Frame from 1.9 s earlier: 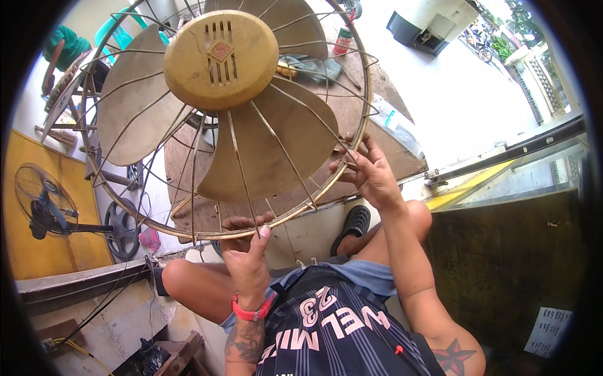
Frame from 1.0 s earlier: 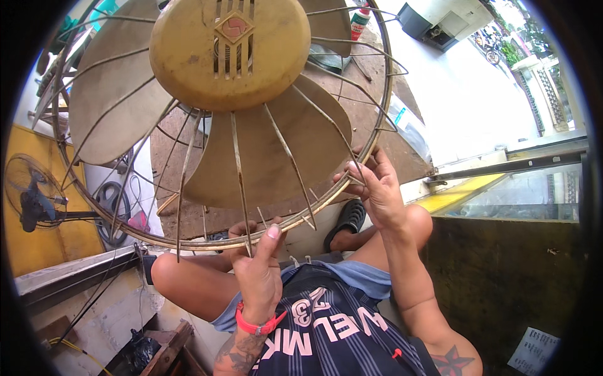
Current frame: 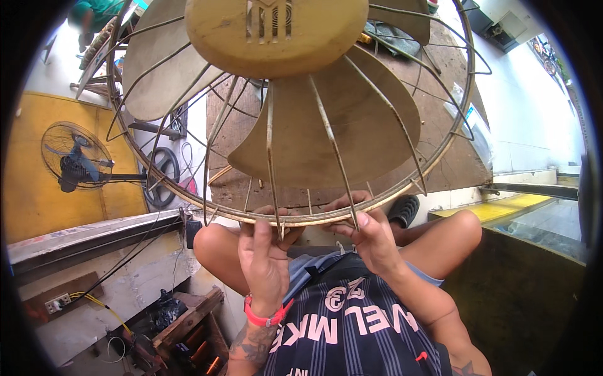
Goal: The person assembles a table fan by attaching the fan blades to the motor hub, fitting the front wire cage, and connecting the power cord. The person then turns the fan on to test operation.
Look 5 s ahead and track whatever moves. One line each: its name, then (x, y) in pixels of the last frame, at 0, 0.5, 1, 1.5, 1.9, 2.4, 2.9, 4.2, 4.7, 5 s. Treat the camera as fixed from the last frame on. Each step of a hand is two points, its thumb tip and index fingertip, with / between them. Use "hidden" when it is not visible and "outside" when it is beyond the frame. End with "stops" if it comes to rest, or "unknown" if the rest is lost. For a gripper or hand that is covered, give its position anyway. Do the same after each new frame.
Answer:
beige metal fan with wire cage: (281, 75) (281, 80) (293, 82) (289, 79) (296, 78) (287, 75) (283, 75) (296, 65) (304, 69) (306, 69)
left hand: (256, 226)/(264, 206) (266, 226)/(269, 210) (277, 232)/(282, 210) (280, 230)/(281, 215) (238, 221)/(244, 208) (238, 225)/(243, 205) (311, 218)/(308, 206) (332, 220)/(315, 183) (341, 215)/(326, 171) (340, 218)/(323, 164)
right hand: (352, 221)/(346, 193) (311, 223)/(309, 212) (313, 225)/(315, 222) (315, 224)/(314, 218) (325, 221)/(318, 219) (321, 222)/(320, 214) (333, 219)/(330, 208) (385, 187)/(379, 169) (450, 169)/(427, 147) (436, 152)/(420, 137)

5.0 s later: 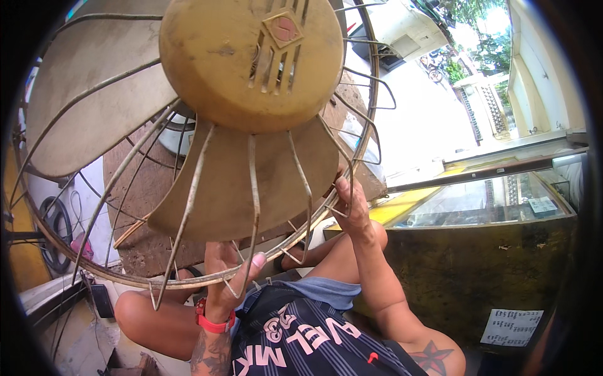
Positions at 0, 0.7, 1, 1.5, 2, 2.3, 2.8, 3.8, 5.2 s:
beige metal fan with wire cage: (217, 108) (220, 116) (220, 116) (221, 105) (201, 97) (212, 100) (222, 95) stops
left hand: (263, 259)/(233, 209) (263, 260)/(231, 208) (260, 263)/(231, 210) (259, 258)/(228, 209) (295, 251)/(257, 197) (295, 285)/(276, 244) (120, 177)/(114, 165) (110, 72)/(107, 54) (136, 249)/(115, 180)
right hand: (340, 180)/(320, 168) (349, 180)/(325, 189) (345, 181)/(321, 193) (359, 173)/(330, 150) (370, 132)/(358, 115) (357, 99)/(346, 95) (389, 152)/(379, 140) (381, 202)/(379, 186) (278, 255)/(256, 270)

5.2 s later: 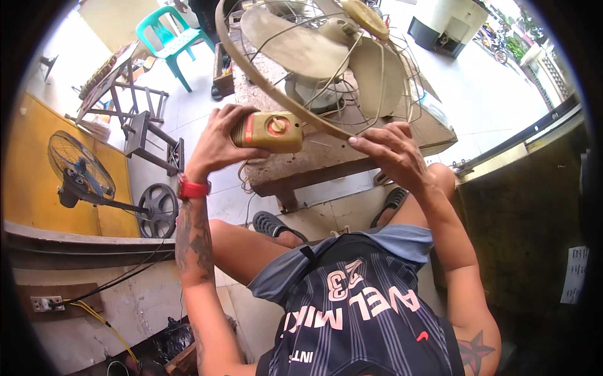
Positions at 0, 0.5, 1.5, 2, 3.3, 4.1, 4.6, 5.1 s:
beige metal fan with wire cage: (323, 58) (323, 58) (320, 45) (313, 33) (283, 54) (307, 38) stops
tan speed control box with dial: (270, 132) (302, 144) (282, 144) (285, 140) (271, 165) (289, 128) (297, 134) (313, 128)
small dark tape roll: hidden (388, 108) (388, 108) (388, 108) (388, 108) (404, 89) (412, 97) (412, 97)
left hand: (262, 157)/(253, 113) (303, 169)/(281, 131) (289, 166)/(266, 136) (290, 148)/(267, 129) (253, 87)/(251, 77) (300, 145)/(274, 120) (279, 167)/(270, 134) (225, 161)/(218, 145)
right hand: (367, 151)/(350, 141) (367, 168)/(361, 156) (370, 106)/(365, 99) (340, 90)/(337, 88) (337, 61)/(326, 45) (398, 95)/(399, 81) (319, 156)/(333, 114) (320, 143)/(319, 103)

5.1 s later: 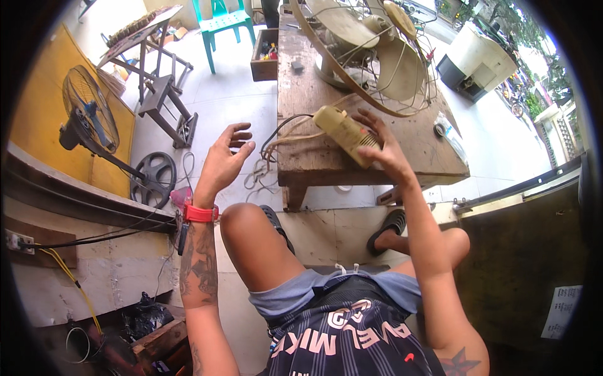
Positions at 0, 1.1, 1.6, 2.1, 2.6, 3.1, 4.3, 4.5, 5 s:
tan speed control box with dial: (347, 134) (361, 136) (371, 133) (357, 144) (339, 135) (332, 134) (335, 133) (334, 132) (320, 131)
yellow power plug on black cord: hidden (251, 249) (251, 250) (226, 253) (176, 224) (109, 226) hidden hidden hidden
left hand: (254, 142)/(249, 125) (231, 213)/(227, 210) (248, 260)/(254, 251) (227, 261)/(229, 248) (169, 227)/(176, 219) (104, 237)/(109, 224) unknown
right hand: (357, 149)/(359, 111) (371, 152)/(380, 120) (378, 149)/(390, 119) (363, 161)/(370, 130) (342, 146)/(348, 117) (335, 129)/(331, 119) (339, 123)/(336, 115) (340, 123)/(336, 115) (327, 126)/(329, 117)

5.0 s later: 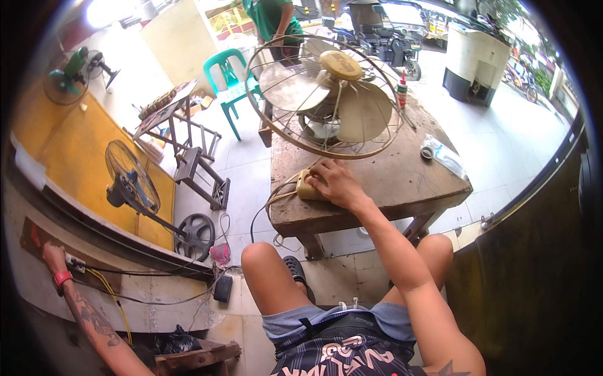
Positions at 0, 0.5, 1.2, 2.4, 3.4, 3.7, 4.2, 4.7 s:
left hand: (60, 240)/(54, 238) (59, 239)/(53, 237) (59, 242)/(54, 240) (61, 244)/(53, 242) (62, 246)/(52, 242) (58, 246)/(49, 242) (140, 189)/(132, 182) (308, 176)/(306, 172)

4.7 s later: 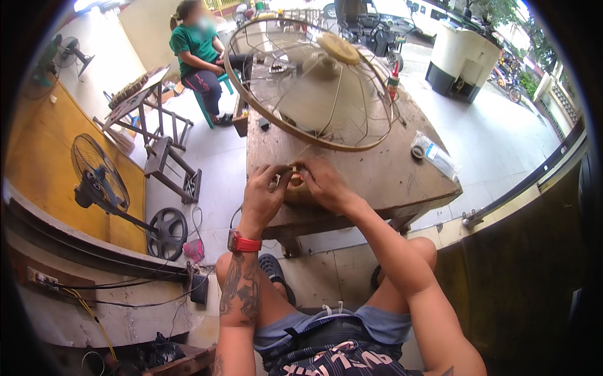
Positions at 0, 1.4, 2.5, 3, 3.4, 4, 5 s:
left hand: (289, 175)/(287, 170) (294, 185)/(293, 178) (300, 182)/(290, 179) stops
right hand: (303, 173)/(298, 163) (325, 202)/(331, 180) stops

